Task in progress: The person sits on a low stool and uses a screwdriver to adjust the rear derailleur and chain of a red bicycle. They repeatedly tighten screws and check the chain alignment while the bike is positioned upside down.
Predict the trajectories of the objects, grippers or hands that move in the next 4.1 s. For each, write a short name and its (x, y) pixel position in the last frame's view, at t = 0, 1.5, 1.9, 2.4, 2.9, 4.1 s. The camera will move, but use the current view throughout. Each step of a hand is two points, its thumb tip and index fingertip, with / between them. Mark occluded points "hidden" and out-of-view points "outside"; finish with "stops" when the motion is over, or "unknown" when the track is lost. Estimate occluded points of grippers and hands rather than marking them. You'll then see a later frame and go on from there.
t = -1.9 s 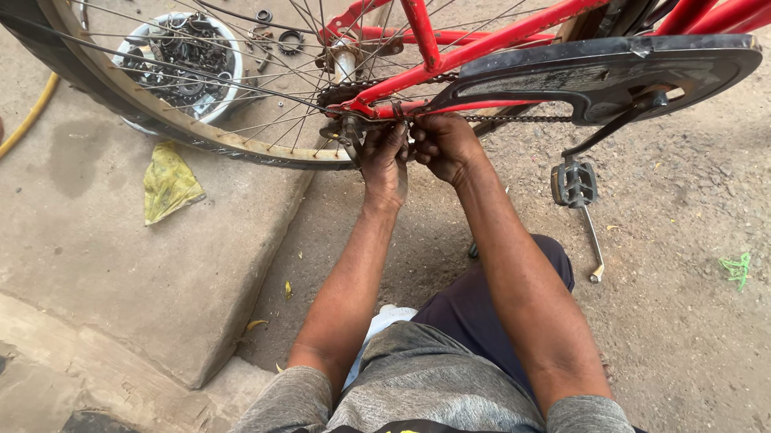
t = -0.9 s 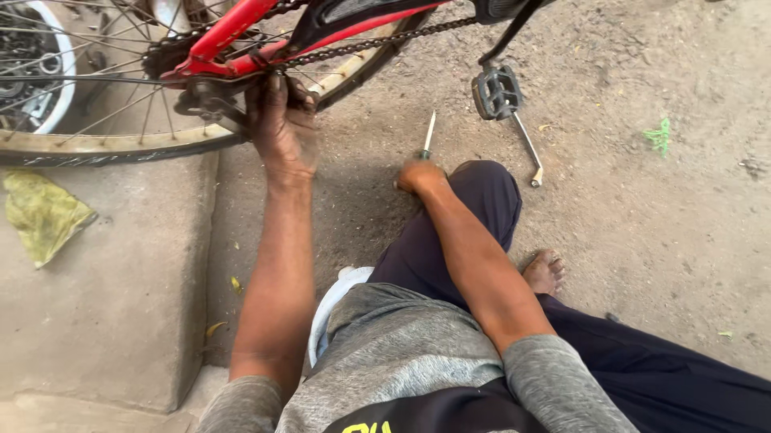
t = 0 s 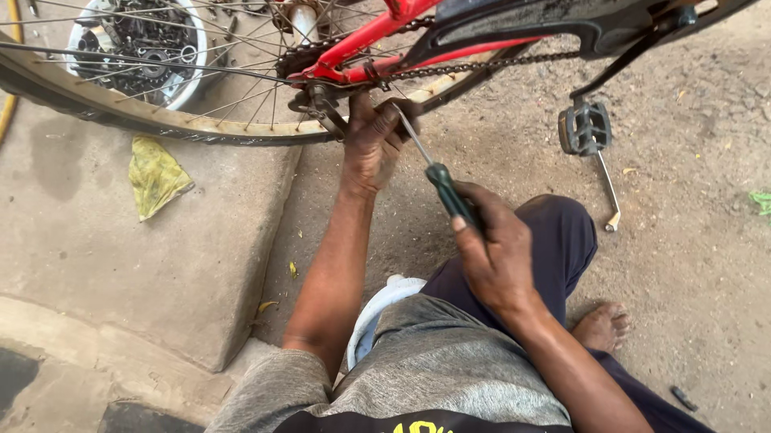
green-handled screwdriver: (436, 173) (421, 167) (424, 173) (411, 162) (413, 163) (411, 171)
left hand: (395, 111)/(382, 74) (389, 106)/(383, 93) (400, 104)/(396, 96) (386, 96)/(380, 84) (379, 94)/(376, 89) (395, 111)/(385, 97)
right hand: (456, 215)/(459, 186) (422, 205)/(434, 179) (438, 204)/(434, 175) (419, 189)/(434, 148) (425, 177)/(415, 155) (425, 190)/(427, 156)

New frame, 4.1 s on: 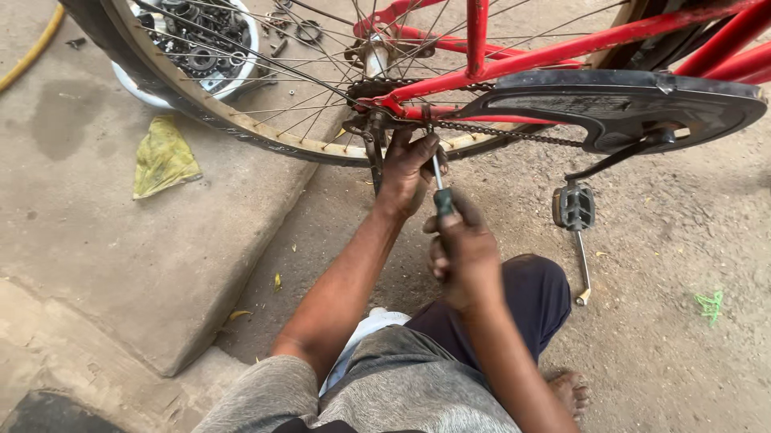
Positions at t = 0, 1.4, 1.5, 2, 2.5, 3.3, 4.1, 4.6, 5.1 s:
green-handled screwdriver: (442, 196) (457, 203) (458, 202) (449, 201) (447, 198) (433, 197) (433, 190) (422, 207) (436, 204)
left hand: (435, 140)/(427, 125) (447, 139)/(447, 129) (448, 139)/(446, 127) (442, 136)/(441, 126) (438, 134)/(433, 124) (426, 138)/(425, 129) (426, 135)/(421, 119) (397, 141)/(393, 130) (383, 139)/(378, 128)
right hand: (450, 217)/(456, 187) (462, 222)/(459, 201) (445, 233)/(468, 204) (427, 246)/(463, 202) (442, 228)/(466, 194) (424, 227)/(444, 192) (417, 233)/(445, 195) (415, 245)/(433, 204) (433, 243)/(450, 207)

